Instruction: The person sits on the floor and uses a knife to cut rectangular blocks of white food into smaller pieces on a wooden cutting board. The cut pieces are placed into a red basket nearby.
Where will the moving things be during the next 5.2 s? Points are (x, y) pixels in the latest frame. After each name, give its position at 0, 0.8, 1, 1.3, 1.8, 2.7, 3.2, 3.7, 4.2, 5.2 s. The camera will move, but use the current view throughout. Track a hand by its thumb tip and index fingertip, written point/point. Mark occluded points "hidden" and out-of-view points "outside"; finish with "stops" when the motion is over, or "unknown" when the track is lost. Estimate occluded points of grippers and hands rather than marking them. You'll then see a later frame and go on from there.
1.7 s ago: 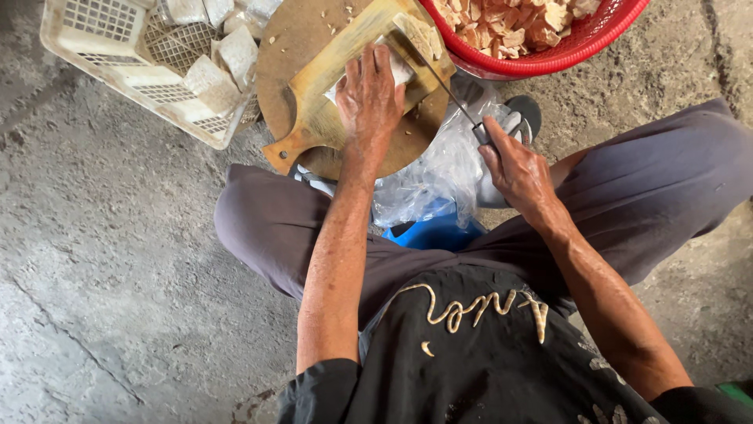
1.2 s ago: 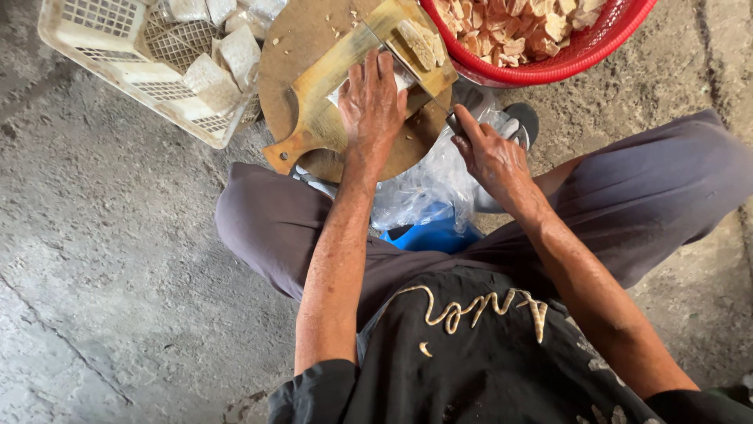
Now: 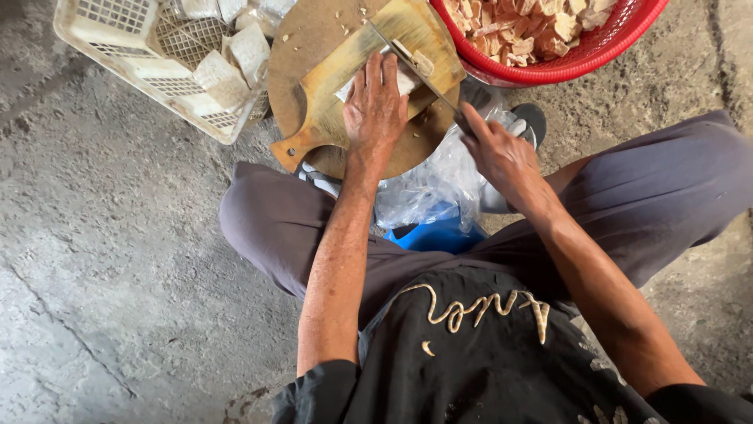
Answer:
kitchen knife with dark handle: (431, 86) (428, 88) (460, 103) (450, 119) (455, 105) (455, 111) (431, 93) (446, 97) (436, 98) (458, 88)
left hand: (403, 99)/(390, 55) (404, 99)/(388, 57) (404, 98)/(388, 59) (395, 95)/(387, 60) (405, 98)/(387, 60) (402, 96)/(386, 64) (405, 97)/(386, 62) (396, 101)/(372, 49) (389, 93)/(375, 51) (392, 94)/(378, 52)
right hand: (464, 140)/(467, 103) (463, 142)/(465, 105) (486, 156)/(490, 121) (480, 167)/(483, 129) (484, 156)/(486, 121) (488, 159)/(490, 126) (472, 136)/(475, 105) (477, 141)/(479, 110) (468, 150)/(471, 116) (481, 149)/(485, 114)

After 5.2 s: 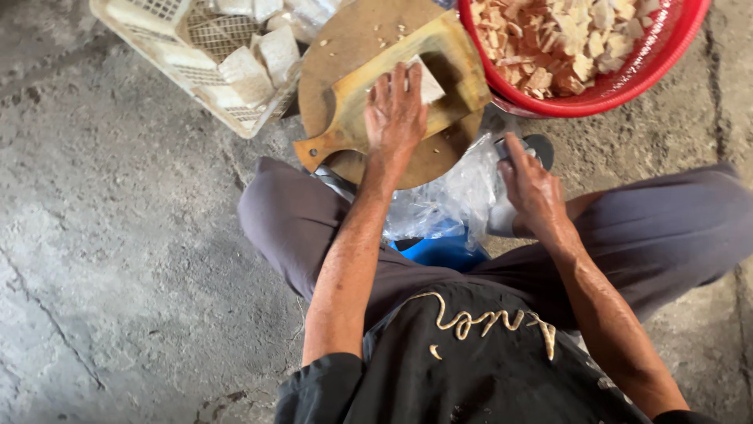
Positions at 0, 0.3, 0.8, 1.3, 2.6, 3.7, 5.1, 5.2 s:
kitchen knife with dark handle: (485, 108) (469, 125) (454, 111) (447, 106) (470, 114) (455, 122) (438, 103) (446, 111)
right hand: (500, 168)/(507, 135) (497, 180)/(501, 144) (477, 160)/(485, 125) (476, 159)/(482, 124) (496, 172)/(502, 140) (484, 172)/(488, 139) (465, 154)/(470, 121) (473, 161)/(478, 128)

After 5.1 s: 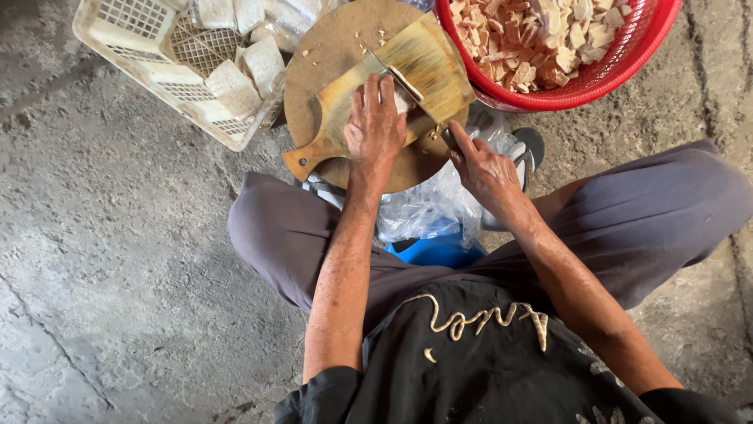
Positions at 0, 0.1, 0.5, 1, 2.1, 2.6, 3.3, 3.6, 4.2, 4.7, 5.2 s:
kitchen knife with dark handle: (424, 108) (432, 116) (444, 131) (444, 125) (446, 137) (429, 114) (462, 174) (464, 157) (462, 134) (467, 124) (441, 112)
white rectangular tempeh block: (386, 101) (387, 100) (384, 101) (383, 103) (385, 102) (381, 101) (409, 158) (408, 138) (399, 98) stops
left hand: (402, 118)/(386, 76) (402, 117)/(385, 75) (397, 114)/(384, 76) (402, 115)/(383, 76) (399, 116)/(384, 84) (402, 115)/(382, 80) (420, 172)/(406, 136) (425, 149)/(408, 109) (414, 122)/(402, 77) (417, 117)/(401, 76) (416, 116)/(401, 77)
right hand: (453, 156)/(456, 124) (461, 162)/(464, 130) (477, 181)/(480, 148) (472, 173)/(475, 139) (481, 182)/(483, 152) (463, 155)/(463, 127) (487, 214)/(492, 186) (484, 194)/(489, 164) (493, 187)/(497, 154) (493, 170)/(498, 139) (475, 164)/(479, 131)

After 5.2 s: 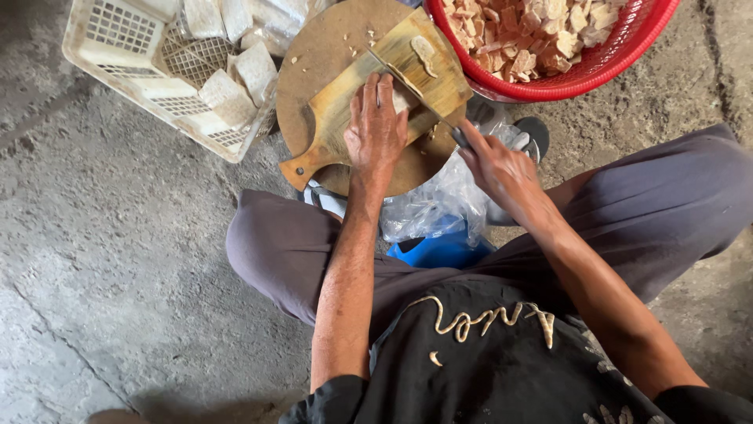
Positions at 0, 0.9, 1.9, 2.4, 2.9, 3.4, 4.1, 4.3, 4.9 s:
kitchen knife with dark handle: (429, 106) (427, 102) (451, 125) (424, 112) (452, 136) (441, 124) (434, 118) (417, 104) (445, 131)
right hand: (466, 156)/(468, 123) (465, 152)/(466, 120) (486, 169)/(488, 137) (462, 158)/(463, 126) (492, 183)/(491, 152) (473, 164)/(474, 134) (472, 165)/(471, 132) (456, 149)/(456, 118) (482, 175)/(482, 142)

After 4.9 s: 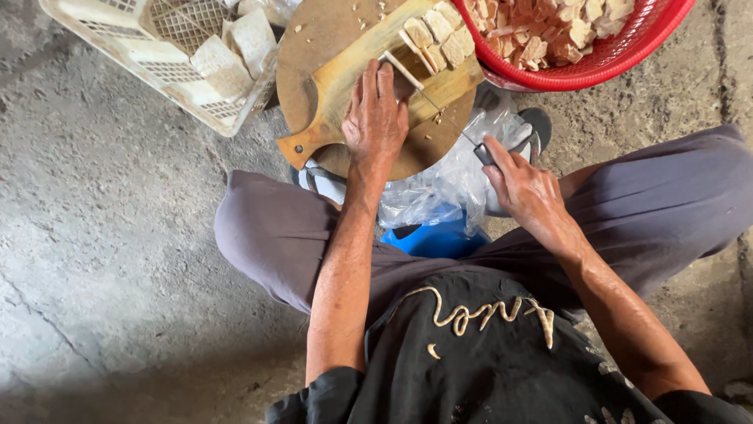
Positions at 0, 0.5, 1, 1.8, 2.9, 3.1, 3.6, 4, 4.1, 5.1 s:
kitchen knife with dark handle: (451, 120) (491, 74) (447, 122) (449, 125) (443, 122) (443, 120) (418, 91) (456, 108) (449, 115) (438, 122)
left hand: (403, 105)/(386, 65) (405, 102)/(387, 66) (400, 102)/(384, 65) (401, 102)/(385, 65) (387, 98)/(378, 67) (391, 96)/(381, 68) (394, 91)/(383, 67) (394, 92)/(384, 70) (392, 93)/(383, 70) (386, 96)/(376, 72)
right hand: (486, 168)/(488, 135) (506, 133)/(505, 107) (485, 178)/(488, 144) (488, 175)/(490, 143) (483, 172)/(485, 140) (482, 172)/(485, 140) (458, 143)/(459, 110) (487, 160)/(488, 129) (487, 163)/(487, 133) (480, 169)/(480, 137)

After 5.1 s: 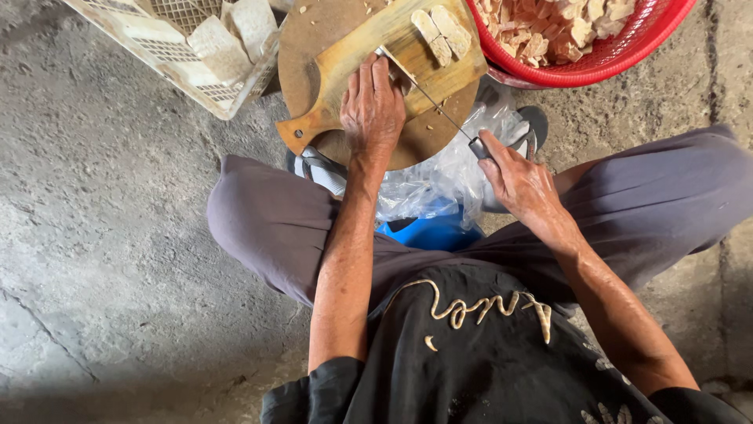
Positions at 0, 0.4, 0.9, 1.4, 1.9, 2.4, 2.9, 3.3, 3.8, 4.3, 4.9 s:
kitchen knife with dark handle: (442, 112) (429, 99) (443, 113) (446, 115) (441, 113) (423, 98) (441, 111) (438, 79) (426, 97) (427, 95) (448, 111)
right hand: (482, 161)/(484, 129) (466, 146)/(468, 115) (481, 159)/(481, 129) (487, 159)/(487, 132) (479, 159)/(479, 131) (462, 142)/(464, 113) (481, 157)/(481, 129) (469, 125)/(471, 97) (469, 142)/(468, 115) (471, 138)/(469, 110) (482, 151)/(483, 122)

